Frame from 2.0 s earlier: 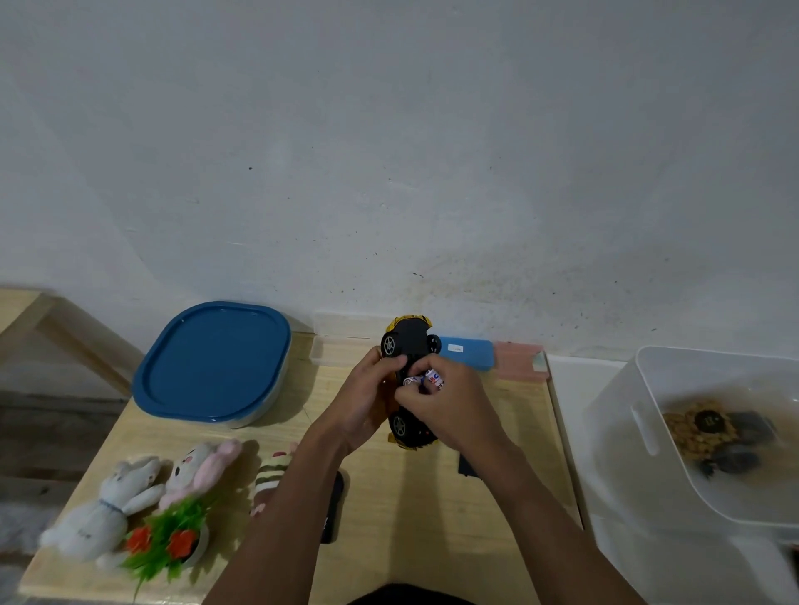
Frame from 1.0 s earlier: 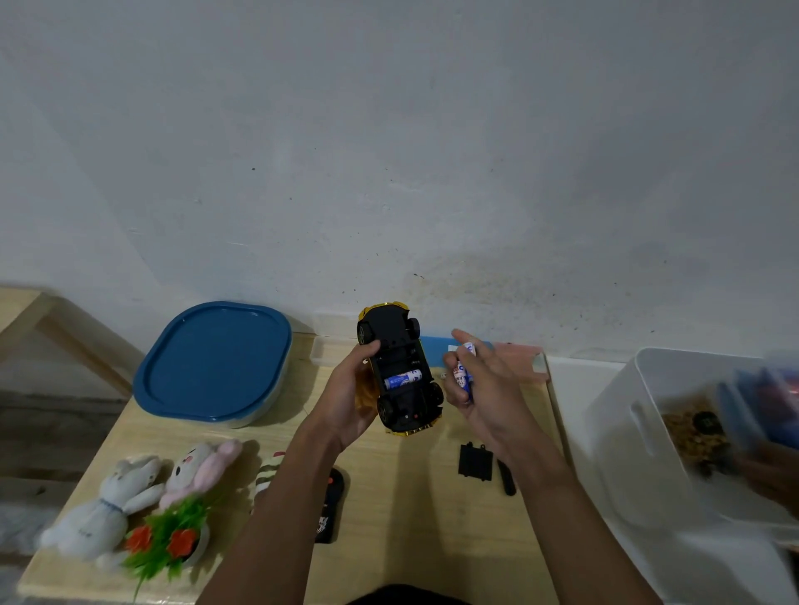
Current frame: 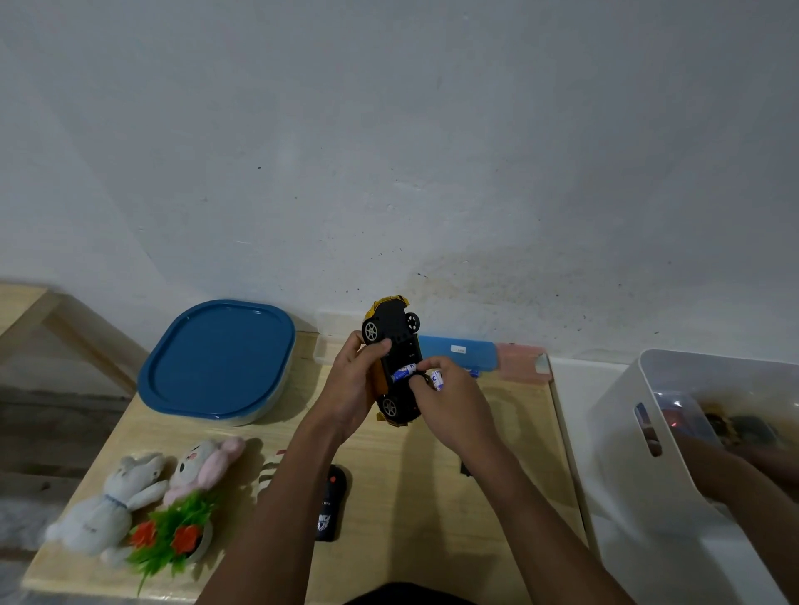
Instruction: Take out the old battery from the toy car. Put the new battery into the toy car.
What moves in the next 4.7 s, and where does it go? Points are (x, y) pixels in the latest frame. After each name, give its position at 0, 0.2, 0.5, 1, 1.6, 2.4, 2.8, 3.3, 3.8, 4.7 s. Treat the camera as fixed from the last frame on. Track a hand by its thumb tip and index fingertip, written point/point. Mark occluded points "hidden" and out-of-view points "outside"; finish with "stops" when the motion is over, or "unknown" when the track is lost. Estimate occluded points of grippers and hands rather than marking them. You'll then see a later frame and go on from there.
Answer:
yellow and black toy car: (393, 361) (394, 361) (396, 365) (398, 368) (402, 414) (416, 453) (424, 450) (417, 443) stops
bunch of blue and white batteries: (436, 378) (438, 376) (444, 378) (449, 378) (477, 391) (509, 414) (529, 401) (534, 382) (538, 365) (528, 353)
blue and white AA battery: (404, 372) (407, 372) (408, 376) (409, 380) (473, 420) hidden hidden hidden hidden hidden
left hand: (389, 344)/(393, 332) (389, 344)/(394, 332) (388, 346)/(396, 334) (383, 345)/(399, 340) (392, 380)/(406, 391) (404, 418)/(404, 437) (417, 389)/(411, 380) (508, 385)/(501, 375) (502, 378)/(503, 391) (504, 376)/(500, 388)
right hand: (413, 374)/(414, 363) (417, 370)/(417, 366) (412, 363)/(422, 370) (401, 385)/(412, 372) (475, 369)/(462, 375) (498, 393)/(491, 407) (515, 392)/(505, 384) (548, 371)/(549, 365) (533, 369)/(529, 361) (521, 363)/(528, 362)

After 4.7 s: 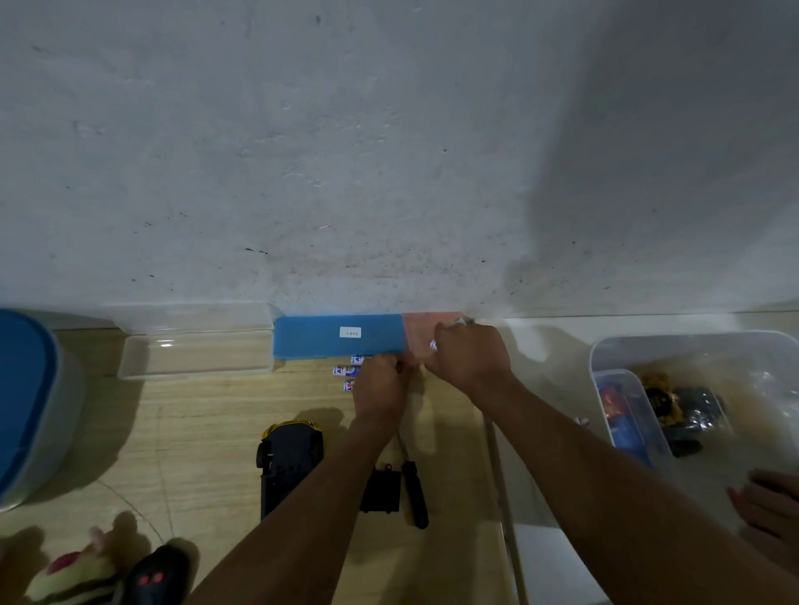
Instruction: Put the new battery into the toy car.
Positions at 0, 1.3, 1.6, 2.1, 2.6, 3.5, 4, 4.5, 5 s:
yellow and black toy car: (287, 476) (287, 476) (287, 476) (287, 476) (287, 476) (297, 485) (307, 465) (267, 461) (215, 456)
bunch of blue and white batteries: (434, 344) (427, 350) (419, 355) stops
blue and white AA battery: (348, 387) (348, 387) (348, 387) (348, 387) (348, 387) (356, 388) (334, 451) (247, 471) (192, 460)
left hand: (411, 356)/(407, 369) (410, 359)/(414, 390) (407, 365)/(413, 388) (410, 364)/(419, 379) (414, 350)/(418, 368) (294, 439)/(273, 461) (294, 426)/(294, 430) (230, 443)/(263, 423) (175, 435)/(194, 386)
right hand: (430, 342)/(440, 336) (418, 348)/(416, 338) (434, 351)/(438, 347) (441, 365)/(442, 348) (439, 353)/(443, 333) (359, 389)/(356, 374) (334, 436)/(334, 420) (250, 463)/(267, 443) (225, 446)/(238, 421)

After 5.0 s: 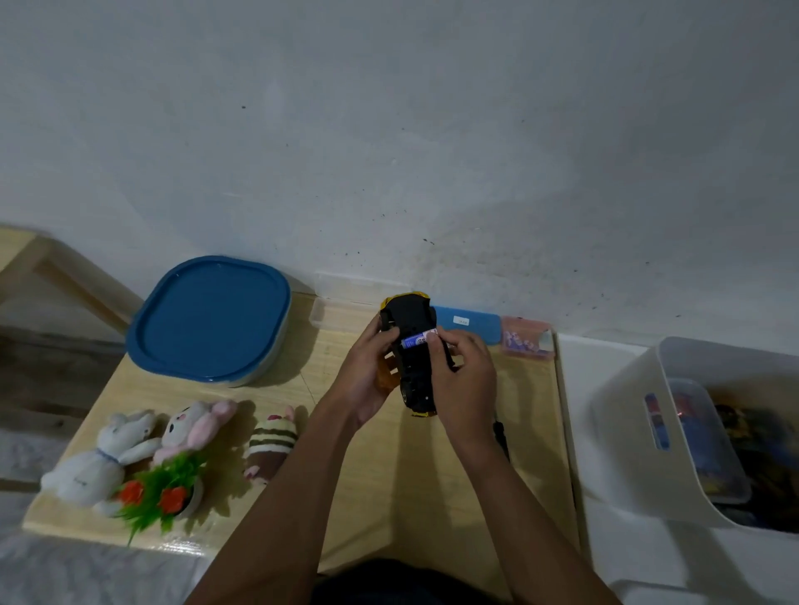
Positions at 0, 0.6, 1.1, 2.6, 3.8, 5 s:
yellow and black toy car: (413, 353) (395, 343) (394, 345) (397, 341) (399, 350) (418, 333)
blue and white AA battery: (418, 338) (396, 331) (390, 332) (396, 329) (399, 339) (417, 320)
blue and white AA battery: (466, 350) (466, 350) (466, 350) (401, 339) (402, 350) (420, 331)
left hand: (401, 330)/(412, 308) (383, 320)/(392, 295) (376, 322)/(386, 300) (384, 319)/(384, 294) (382, 330)/(378, 299) (401, 312)/(399, 293)
right hand: (434, 336)/(436, 329) (412, 339)/(418, 324) (465, 352)/(461, 344) (400, 344)/(402, 333) (388, 350)/(413, 330) (483, 365)/(475, 350)

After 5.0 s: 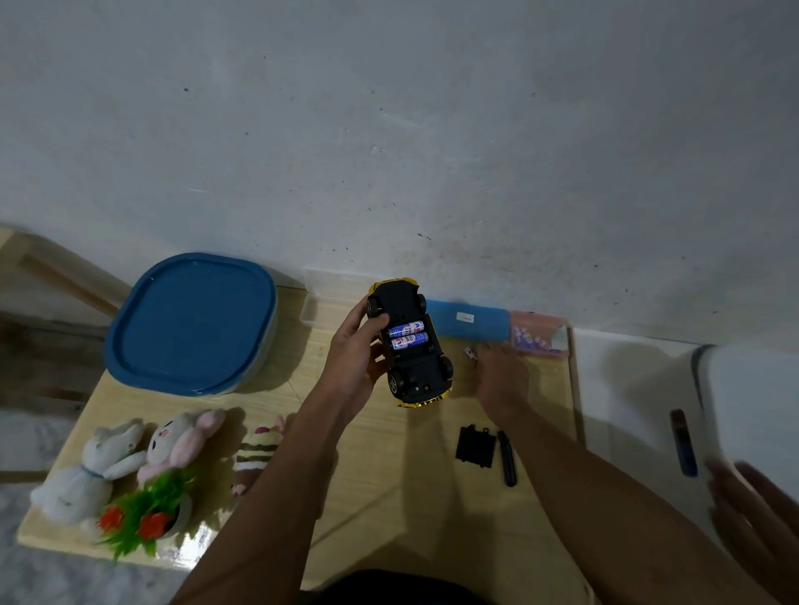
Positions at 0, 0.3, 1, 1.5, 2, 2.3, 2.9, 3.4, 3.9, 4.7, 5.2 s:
yellow and black toy car: (408, 342) (398, 344) (371, 360) (368, 362) (373, 357) (376, 357) (386, 359) (403, 371) (405, 375) (401, 376) (397, 378)
blue and white AA battery: (406, 329) (394, 329) (372, 344) (368, 347) (373, 345) (378, 344) (383, 344) (402, 356) (404, 361) (400, 363) (396, 364)
blue and white AA battery: (409, 341) (398, 341) (376, 357) (372, 360) (376, 358) (381, 357) (387, 356) (403, 370) (405, 375) (401, 376) (397, 377)
blue and white AA battery: (471, 353) (459, 344) (398, 359) (377, 374) (378, 372) (383, 371) (391, 368) (405, 382) (407, 387) (404, 388) (399, 388)
black battery cover: (476, 447) (476, 447) (476, 447) (476, 447) (476, 447) (476, 447) (476, 447) (475, 443) (474, 442) (465, 427) (462, 427)
left hand: (387, 320)/(386, 296) (376, 323)/(376, 297) (353, 334)/(341, 305) (343, 338)/(341, 308) (352, 332)/(352, 303) (356, 332)/(358, 305) (362, 333)/(366, 308) (384, 343)/(387, 316) (386, 348)/(387, 320) (382, 349)/(382, 321) (379, 350)/(378, 322)
right hand: (485, 367)/(477, 349) (451, 351)/(457, 331) (396, 357)/(414, 343) (387, 373)/(396, 364) (390, 372)/(399, 370) (391, 375)/(400, 368) (478, 408)/(482, 402) (468, 453)/(487, 433) (468, 454)/(486, 435) (474, 445)/(474, 443) (473, 430)/(485, 463)

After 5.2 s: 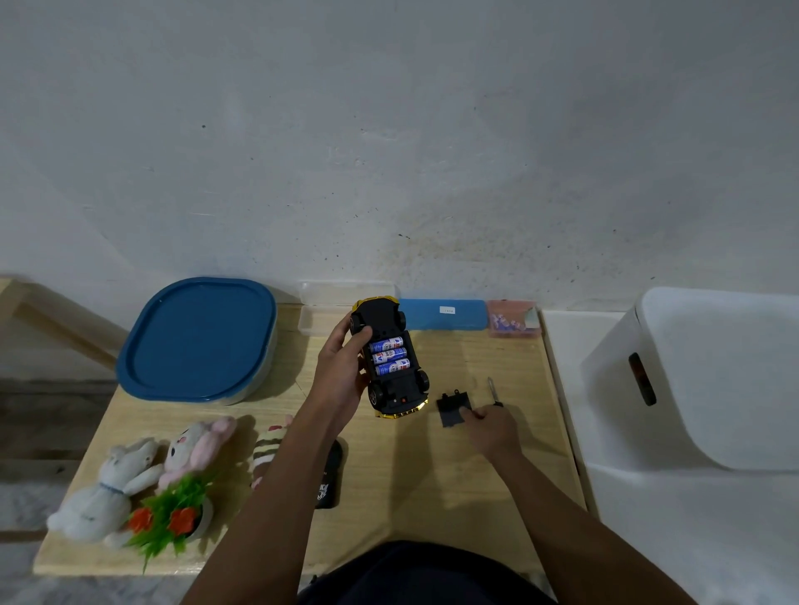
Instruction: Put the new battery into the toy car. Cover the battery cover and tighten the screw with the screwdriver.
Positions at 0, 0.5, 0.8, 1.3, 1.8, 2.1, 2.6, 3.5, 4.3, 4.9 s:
black battery cover: (453, 408) (447, 337) (399, 339) (384, 359) (382, 361) (379, 362) (391, 359) (398, 365) (390, 348) (390, 346)
black-handled screwdriver: (497, 402) (497, 402) (497, 402) (497, 402) (497, 402) hidden hidden hidden (450, 341) (427, 345)
left hand: (371, 332)/(367, 311) (362, 331)/(361, 311) (369, 329)/(374, 311) (371, 333)/(378, 315) (371, 332)/(379, 316) (369, 329)/(377, 315) (375, 332)/(386, 315) (386, 352)/(386, 321) (375, 337)/(370, 309) (376, 335)/(368, 305)
right hand: (463, 408)/(477, 433) (452, 353)/(455, 340) (413, 339)/(413, 318) (400, 348)/(399, 337) (400, 350)/(397, 337) (395, 353)/(394, 332) (400, 343)/(390, 345) (457, 367)/(466, 366) (459, 339)/(449, 339) (430, 340)/(429, 338)

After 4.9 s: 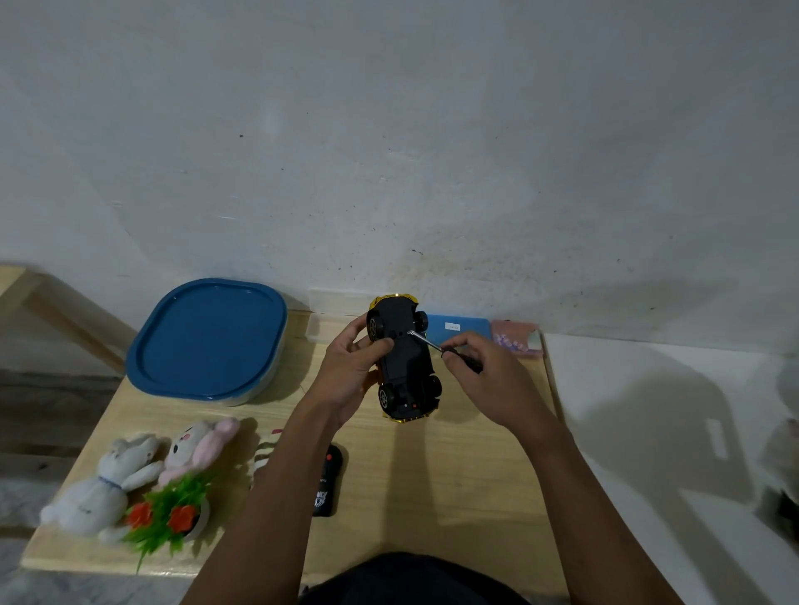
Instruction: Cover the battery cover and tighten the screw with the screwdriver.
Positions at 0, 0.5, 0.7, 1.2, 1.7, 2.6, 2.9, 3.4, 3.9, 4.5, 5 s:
right hand: (445, 352)/(443, 350) (445, 354)/(443, 350) (445, 354)/(443, 349) (446, 355)/(444, 348) (444, 362)/(453, 340) (443, 353)/(453, 343) (437, 341)/(448, 334) (443, 332)/(452, 346) (447, 333)/(453, 348) (440, 351)/(453, 349) (444, 347)/(464, 353)

